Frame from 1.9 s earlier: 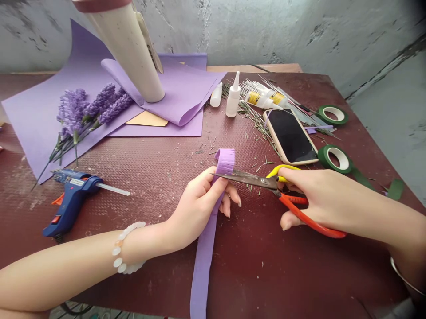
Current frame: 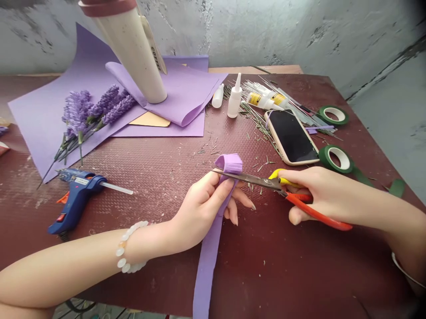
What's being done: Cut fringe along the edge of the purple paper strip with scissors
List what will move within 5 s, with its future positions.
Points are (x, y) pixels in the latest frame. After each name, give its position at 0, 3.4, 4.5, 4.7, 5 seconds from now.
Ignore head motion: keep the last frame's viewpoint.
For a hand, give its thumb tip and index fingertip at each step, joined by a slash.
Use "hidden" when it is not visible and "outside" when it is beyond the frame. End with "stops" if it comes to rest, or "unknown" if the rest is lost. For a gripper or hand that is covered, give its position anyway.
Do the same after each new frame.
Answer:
scissors with red and yellow handles: (277, 186) hidden outside outside outside
purple paper strip: (215, 228) outside outside outside outside
left hand: (244, 173)/(236, 189) (279, 308)/(258, 286) outside outside outside

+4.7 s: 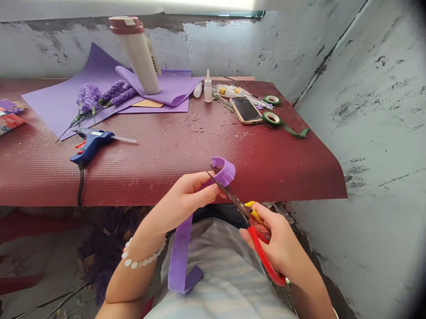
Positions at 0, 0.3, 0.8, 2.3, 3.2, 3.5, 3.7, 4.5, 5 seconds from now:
scissors with red and yellow handles: (245, 214) (241, 219) (236, 226) (236, 229) (237, 227) (238, 226) (237, 222) (237, 224) (236, 228)
purple paper strip: (184, 227) (183, 227) (182, 220) (181, 227) (181, 228) (180, 231) (197, 194) stops
left hand: (237, 186)/(228, 196) (234, 190)/(226, 201) (224, 191)/(218, 204) (225, 188)/(216, 207) (225, 185)/(217, 206) (222, 188)/(219, 196) (222, 192)/(221, 200) (222, 196)/(218, 207) (219, 198)/(214, 209)
right hand: (232, 233)/(250, 230) (222, 236)/(243, 237) (220, 232)/(237, 245) (227, 237)/(236, 252) (238, 244)/(236, 249) (212, 243)/(238, 236) (214, 239)/(242, 230) (211, 248)/(239, 232) (230, 248)/(237, 238)

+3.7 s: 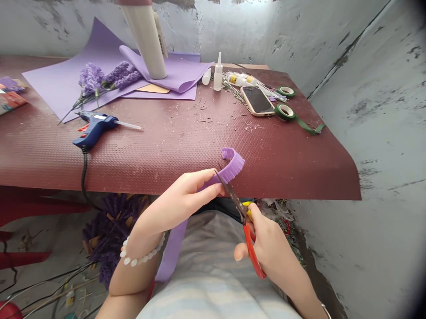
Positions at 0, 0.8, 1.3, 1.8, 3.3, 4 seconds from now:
scissors with red and yellow handles: (243, 217) (242, 219) (241, 223) (242, 226) (246, 224) (244, 221)
left hand: (232, 185)/(230, 194) (232, 189)/(226, 201) (228, 191)/(221, 203) (228, 191)/(223, 205) (230, 184)/(217, 199) (226, 187)/(213, 204)
right hand: (218, 232)/(248, 225) (215, 240)/(244, 227) (233, 242)/(241, 233) (230, 236)/(242, 243) (222, 245)/(242, 234) (229, 236)/(245, 230)

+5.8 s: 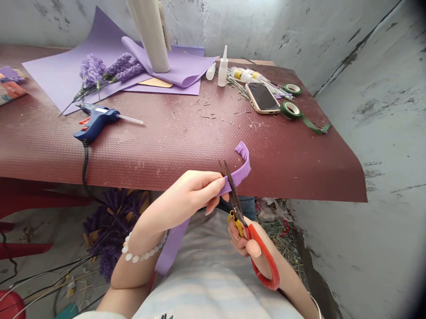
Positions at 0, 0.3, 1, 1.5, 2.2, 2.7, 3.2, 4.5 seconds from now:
purple paper strip: (224, 188) (224, 188) (212, 184) (214, 187) (214, 185) (222, 186) (216, 180) (222, 184)
left hand: (232, 179)/(224, 203) (232, 179)/(221, 204) (226, 185)/(216, 196) (229, 188)/(214, 198) (232, 190)/(223, 200) (230, 179)/(221, 202) (230, 187)/(216, 198) (232, 185)/(219, 204)

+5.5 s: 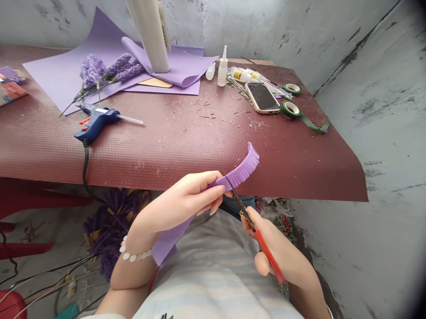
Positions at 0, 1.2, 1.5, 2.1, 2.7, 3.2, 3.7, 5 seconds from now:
scissors with red and yellow handles: hidden (251, 222) (250, 220) (244, 215) (244, 217) (249, 220) (251, 220) (245, 218)
purple paper strip: (221, 183) (221, 184) (222, 183) (214, 178) (213, 180) (219, 179) (216, 180) (212, 182)

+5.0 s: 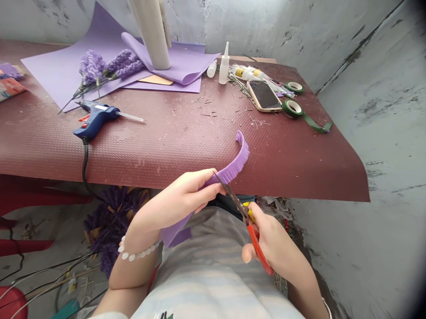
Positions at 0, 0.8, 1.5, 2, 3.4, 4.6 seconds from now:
scissors with red and yellow handles: (245, 217) (243, 220) (243, 220) (248, 216) (270, 191) hidden
purple paper strip: (213, 181) (213, 182) (214, 182) (214, 181) (229, 175) (221, 175)
left hand: (229, 186)/(219, 198) (226, 188)/(209, 199) (228, 189)/(215, 201) (232, 186)/(217, 201) (240, 173)/(246, 197) (237, 176)/(237, 191)
right hand: (231, 241)/(249, 227) (233, 233)/(241, 232) (232, 229)/(237, 237) (235, 233)/(252, 227) (305, 213)/(290, 208) unknown

